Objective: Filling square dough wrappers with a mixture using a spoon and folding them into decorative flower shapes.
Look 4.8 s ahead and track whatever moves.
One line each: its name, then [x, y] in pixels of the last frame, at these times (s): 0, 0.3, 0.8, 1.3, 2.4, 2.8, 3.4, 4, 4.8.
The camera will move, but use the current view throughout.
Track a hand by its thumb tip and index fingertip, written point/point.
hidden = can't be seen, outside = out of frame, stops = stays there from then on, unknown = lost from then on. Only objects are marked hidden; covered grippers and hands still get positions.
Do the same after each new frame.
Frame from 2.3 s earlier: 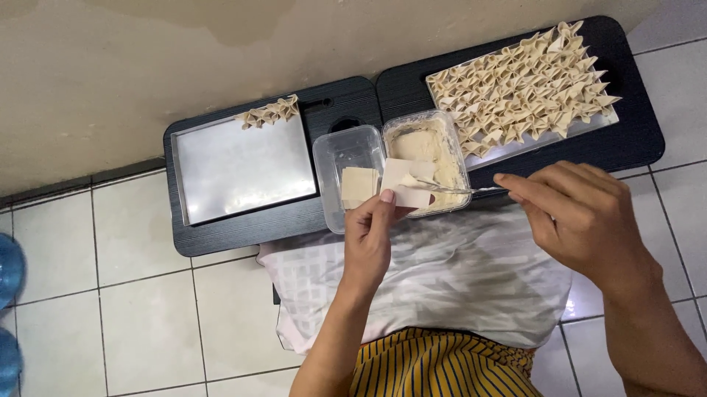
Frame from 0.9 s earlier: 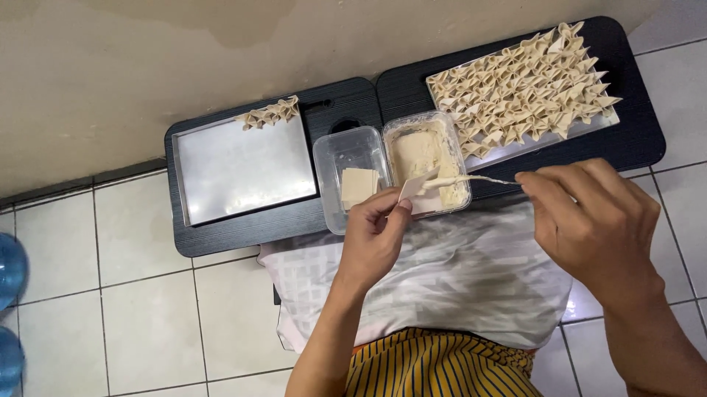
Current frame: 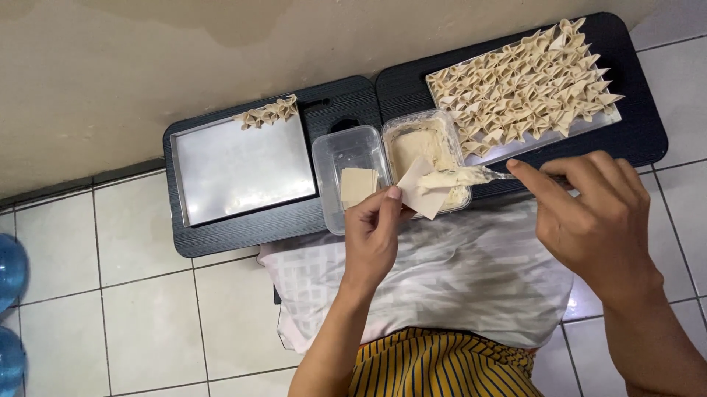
metal spoon: [493, 175] [493, 179] [481, 190] [494, 174] [490, 177] [477, 189] [493, 175] [489, 179] [480, 186]
left hand: [395, 193]/[413, 205] [405, 191]/[419, 188] [400, 196]/[416, 200] [402, 201]/[416, 192] [398, 198]/[417, 188] [394, 190]/[412, 212] [397, 198]/[409, 216] [389, 192]/[397, 223] [394, 196]/[409, 214]
right hand: [559, 183]/[520, 163] [557, 188]/[519, 166] [556, 193]/[513, 178] [568, 184]/[526, 168] [563, 192]/[521, 175] [554, 195]/[509, 181] [570, 188]/[523, 174] [556, 187]/[514, 178] [555, 191]/[518, 184]

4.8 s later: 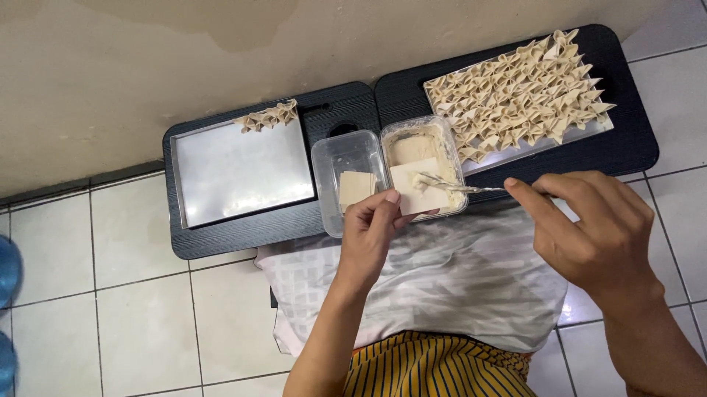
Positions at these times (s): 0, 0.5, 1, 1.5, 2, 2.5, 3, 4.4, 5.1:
square dough wrapper: [419, 186] [406, 186] [417, 194] [407, 183] [412, 185] [421, 184] [408, 181] [403, 182] [403, 187]
metal spoon: [479, 189] [481, 191] [493, 184] [491, 181] [489, 189] [491, 191] [490, 189] [509, 180] [491, 185]
left hand: [394, 198]/[409, 216] [384, 196]/[395, 216] [399, 203]/[416, 209] [391, 194]/[412, 207] [391, 197]/[421, 202] [392, 196]/[415, 203] [383, 195]/[408, 190] [376, 186]/[397, 176] [378, 191]/[396, 178]
right hand: [553, 194]/[516, 187] [558, 196]/[514, 187] [571, 194]/[526, 187] [563, 192]/[531, 183] [562, 197]/[527, 187] [568, 192]/[535, 189] [568, 180]/[545, 182] [557, 185]/[532, 170] [540, 181]/[525, 172]

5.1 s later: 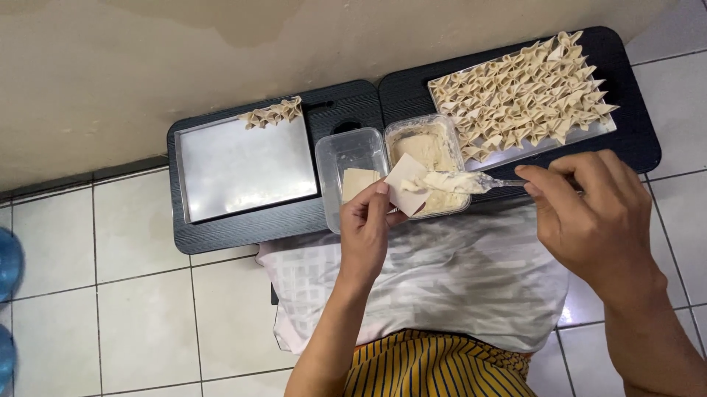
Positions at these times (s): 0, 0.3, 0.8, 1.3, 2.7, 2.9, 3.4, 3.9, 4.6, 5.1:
square dough wrapper: [408, 184] [409, 183] [423, 193] [427, 194] [410, 192] [410, 194] [410, 194] [404, 195] [411, 201] [420, 210]
metal spoon: [496, 183] [497, 193] [498, 184] [516, 182] [468, 182] [466, 184] [464, 184] [456, 189] hidden hidden
left hand: [383, 188]/[401, 175] [382, 186]/[398, 172] [396, 197]/[413, 191] [400, 197]/[417, 195] [384, 190]/[401, 183] [382, 189]/[404, 183] [379, 189]/[401, 185] [374, 190]/[393, 182] [383, 194]/[404, 198] [426, 224]/[428, 198]
right hand: [545, 180]/[530, 170] [542, 189]/[527, 180] [547, 178]/[536, 169] [561, 176]/[549, 171] [491, 181]/[494, 176] [481, 182]/[483, 175] [475, 186]/[475, 177] [462, 191]/[462, 173] [430, 209]/[430, 207] [437, 208]/[439, 206]

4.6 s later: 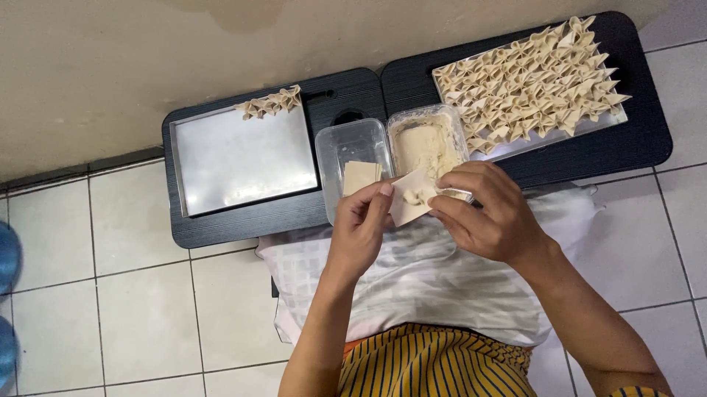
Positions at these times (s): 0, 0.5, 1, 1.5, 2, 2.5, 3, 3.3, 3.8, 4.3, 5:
square dough wrapper: [413, 196] [422, 206] [424, 212] [423, 210] [427, 207] [431, 207] [430, 213] [436, 221] [435, 216] [435, 211] [423, 196]
left hand: [384, 189]/[406, 192] [428, 221]/[431, 194] [427, 219]/[425, 205] [431, 216]/[430, 210] [432, 216]/[433, 208] [425, 218]/[424, 191] [421, 217]/[423, 209] [434, 226]/[427, 218] [431, 219]/[423, 224] [435, 222]/[435, 215] [412, 205]/[410, 198]
right hand: [433, 205]/[433, 203] [441, 205]/[442, 203] [442, 209]/[447, 209] [440, 204]/[443, 208] [444, 199]/[450, 205] [443, 201]/[452, 190] [441, 207]/[456, 185] [444, 216]/[460, 193] [444, 213]/[456, 196] [442, 208]/[457, 199] [429, 210]/[453, 204]

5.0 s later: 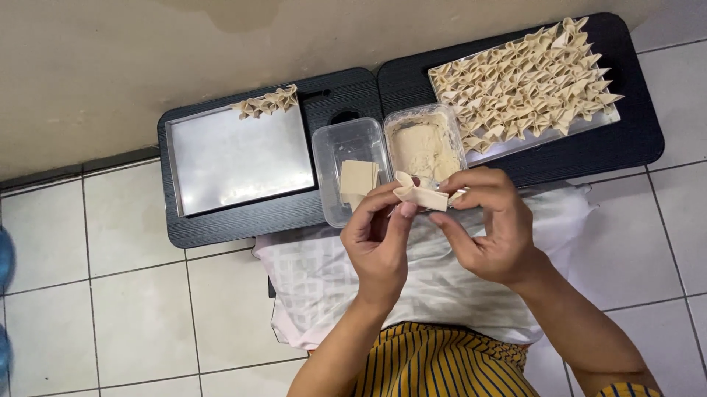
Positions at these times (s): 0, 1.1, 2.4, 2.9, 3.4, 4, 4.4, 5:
square dough wrapper: [423, 195] [415, 198] [418, 223] [417, 226] stops
left hand: [411, 204]/[409, 197] [408, 205]/[404, 201] [413, 228]/[408, 218] [418, 234]/[409, 221] stops
right hand: [429, 209]/[453, 203] [429, 208]/[426, 202] [423, 217]/[434, 206] [425, 222]/[438, 207] [424, 223]/[434, 211] [424, 225]/[431, 215] [426, 223]/[432, 222] [419, 223]/[428, 218]

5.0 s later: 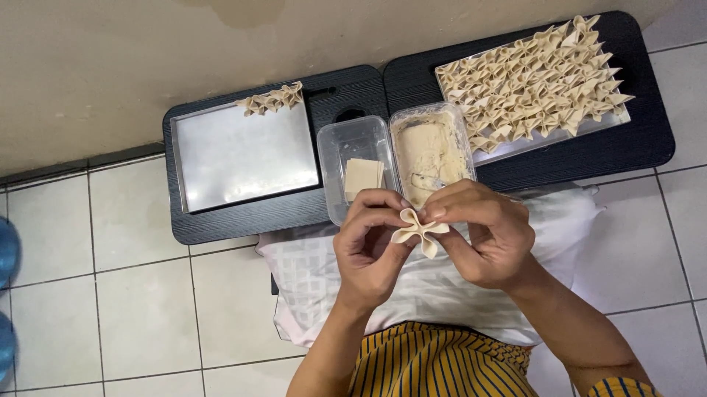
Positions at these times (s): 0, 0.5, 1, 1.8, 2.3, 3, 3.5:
square dough wrapper: [420, 229] [418, 230] [418, 230] [413, 225] [413, 214] [409, 218] [396, 217]
left hand: [420, 234]/[410, 222] [416, 232]/[408, 223] [417, 232]/[411, 224] [411, 227]/[407, 219] [410, 219]/[409, 211] [406, 221]/[403, 214] [388, 217]/[391, 209]
right hand: [424, 223]/[433, 218] [426, 227]/[430, 227] [425, 219]/[432, 222] [419, 221]/[427, 214] [419, 213]/[428, 205] [415, 212]/[419, 208] [435, 226]/[412, 189]

